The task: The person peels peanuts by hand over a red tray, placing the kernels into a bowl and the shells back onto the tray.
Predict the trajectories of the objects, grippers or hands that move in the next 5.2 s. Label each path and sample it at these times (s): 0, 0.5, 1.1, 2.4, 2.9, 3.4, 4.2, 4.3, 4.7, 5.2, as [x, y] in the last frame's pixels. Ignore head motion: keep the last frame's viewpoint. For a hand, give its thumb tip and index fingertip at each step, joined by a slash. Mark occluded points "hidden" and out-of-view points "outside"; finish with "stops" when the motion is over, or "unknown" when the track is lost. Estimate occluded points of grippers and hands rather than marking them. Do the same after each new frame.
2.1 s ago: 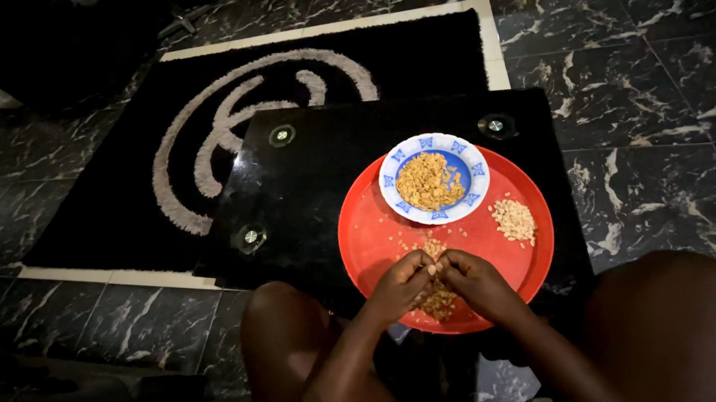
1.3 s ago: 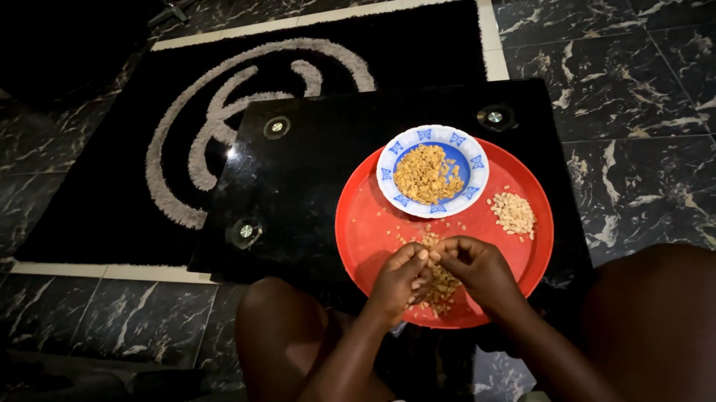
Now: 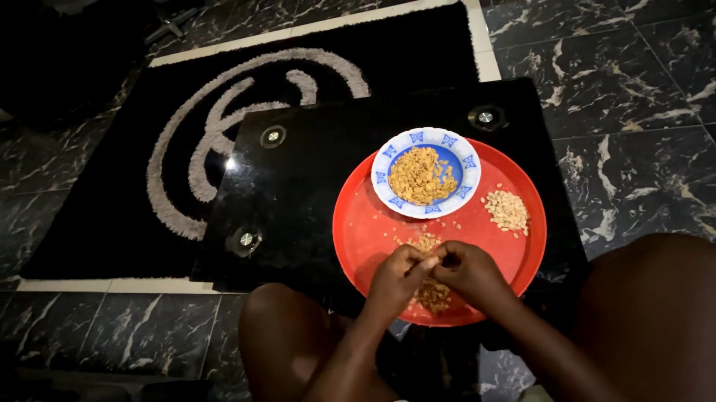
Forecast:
left hand: [430, 264]/[424, 267] [432, 264]/[432, 272] [424, 255]/[417, 268] [410, 241]/[424, 267] [419, 247]/[426, 268] [427, 258]/[427, 260] stops
right hand: [431, 269]/[436, 263] [434, 262]/[436, 271] [439, 260]/[443, 260] [437, 253]/[427, 254] [444, 249]/[438, 249] [435, 257]/[432, 257] [439, 254]/[436, 262] [433, 257]/[436, 256] [437, 251]/[431, 255] [419, 290]/[425, 281]

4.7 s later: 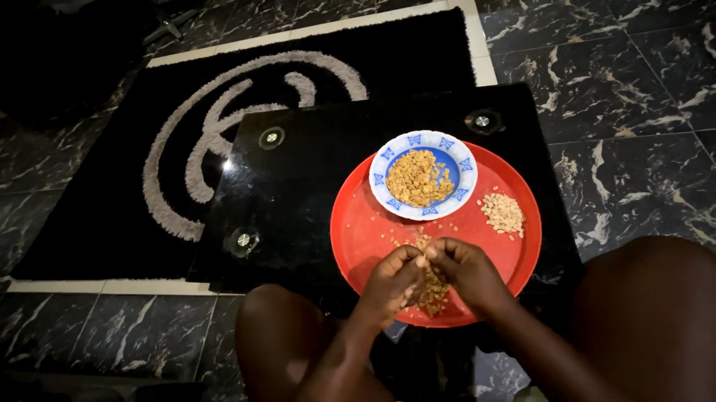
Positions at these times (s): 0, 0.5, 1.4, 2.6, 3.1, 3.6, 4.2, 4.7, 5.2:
small tan peanut: [425, 256] [420, 264] [425, 265] [414, 261] [420, 266] [422, 261] [418, 256] [416, 259] [409, 266]
left hand: [421, 259]/[425, 264] [418, 255]/[420, 279] [423, 272]/[426, 267] [411, 255]/[411, 268] [421, 265]/[420, 267] [420, 263]/[419, 267] [414, 257]/[416, 263] [409, 258]/[417, 266] [404, 251]/[409, 266]
right hand: [431, 252]/[425, 255] [414, 290]/[420, 282] [433, 266]/[432, 272] [409, 290]/[413, 279] [425, 266]/[431, 267] [436, 257]/[433, 269] [426, 253]/[421, 259] [425, 259]/[422, 258] [418, 276]/[418, 273]

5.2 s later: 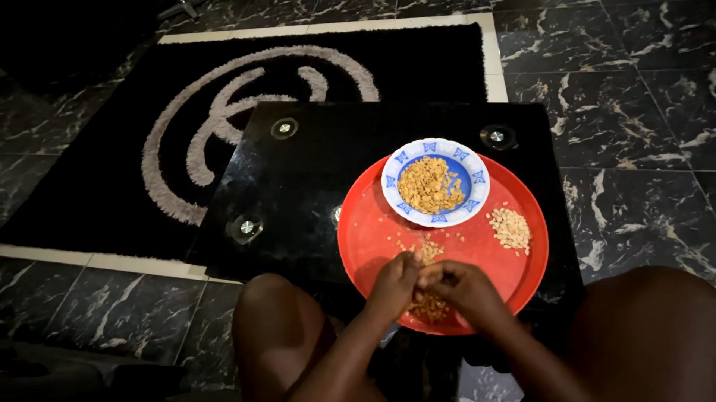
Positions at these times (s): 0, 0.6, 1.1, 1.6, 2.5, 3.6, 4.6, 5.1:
left hand: [417, 256]/[420, 272] [430, 267]/[430, 271] [419, 255]/[424, 270] [425, 263]/[430, 279] [430, 279]/[426, 281] [428, 265]/[432, 273] [429, 267]/[425, 267] [406, 247]/[424, 263]
right hand: [430, 282]/[428, 279] [440, 267]/[437, 274] [419, 295]/[426, 286] [426, 292]/[430, 288] [438, 271]/[433, 283] [435, 261]/[431, 266] [440, 264]/[435, 271] [430, 282]/[427, 278]

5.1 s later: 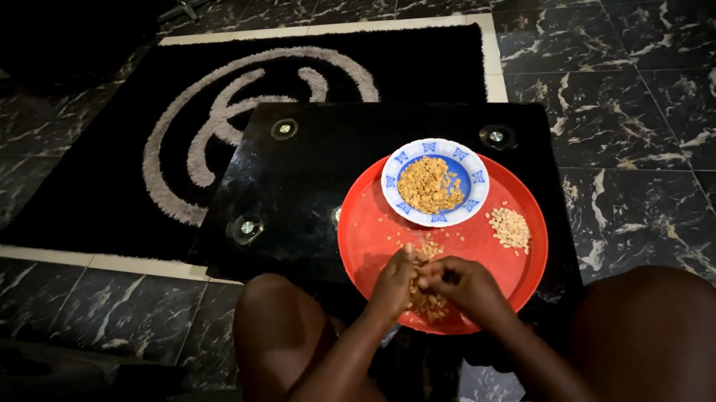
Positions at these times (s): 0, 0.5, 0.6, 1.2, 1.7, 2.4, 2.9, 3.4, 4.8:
small tan peanut: [418, 270] [431, 269] [431, 268] [433, 265] [430, 264] [429, 265] [433, 263] [436, 270] [430, 264]
left hand: [407, 246]/[424, 262] [431, 269]/[427, 271] [432, 268]/[430, 268] [430, 266]/[427, 268] [424, 261]/[430, 271] [429, 262]/[420, 272] [415, 250]/[430, 269] [434, 274]/[432, 276] [416, 265]/[421, 272]
right hand: [431, 281]/[428, 276] [436, 268]/[435, 270] [435, 269]/[436, 274] [445, 264]/[440, 275] [438, 269]/[437, 262] [422, 295]/[425, 284] [437, 265]/[433, 269] [440, 269]/[437, 276] [441, 262]/[435, 265]

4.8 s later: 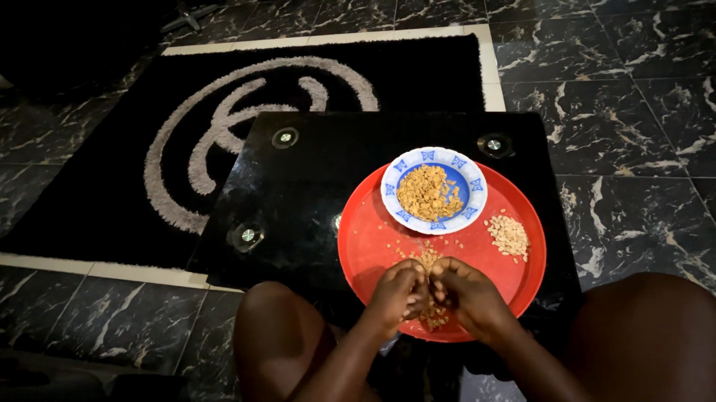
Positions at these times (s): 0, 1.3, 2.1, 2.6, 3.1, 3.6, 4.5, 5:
left hand: [415, 273]/[420, 280] [423, 267]/[428, 283] [411, 266]/[422, 276] [429, 275]/[428, 281] [431, 286]/[428, 287] [422, 271]/[425, 273] [428, 271]/[419, 284] [421, 260]/[425, 273]
right hand: [439, 270]/[433, 273] [424, 300]/[430, 296] [448, 269]/[443, 278] [437, 276]/[433, 283] [438, 278]/[436, 288] [438, 271]/[438, 268] [420, 304]/[424, 295] [429, 281]/[424, 283]

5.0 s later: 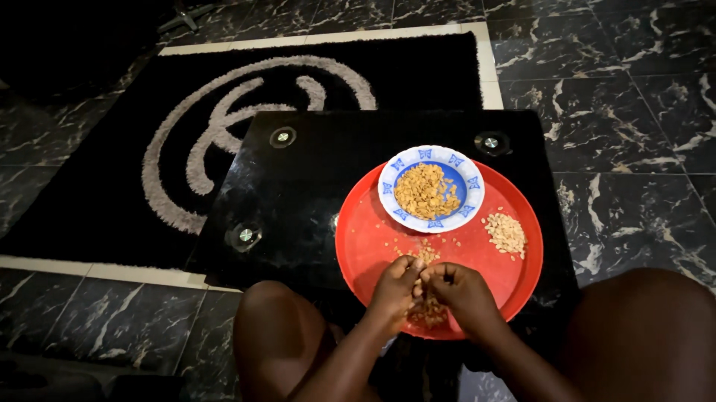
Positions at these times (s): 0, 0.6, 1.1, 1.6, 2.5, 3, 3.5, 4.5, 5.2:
left hand: [419, 259]/[423, 272] [421, 260]/[424, 270] [432, 272]/[430, 277] [434, 277]/[429, 280] [432, 274]/[426, 273] [422, 268]/[429, 277] [421, 266]/[430, 275] [423, 263]/[427, 276] [422, 283]/[428, 282]
right hand: [427, 280]/[422, 282] [431, 281]/[426, 282] [436, 275]/[434, 278] [438, 275]/[439, 283] [436, 263]/[433, 272] [435, 265]/[430, 267] [436, 269]/[433, 268] [427, 283]/[430, 282] [434, 279]/[433, 284]

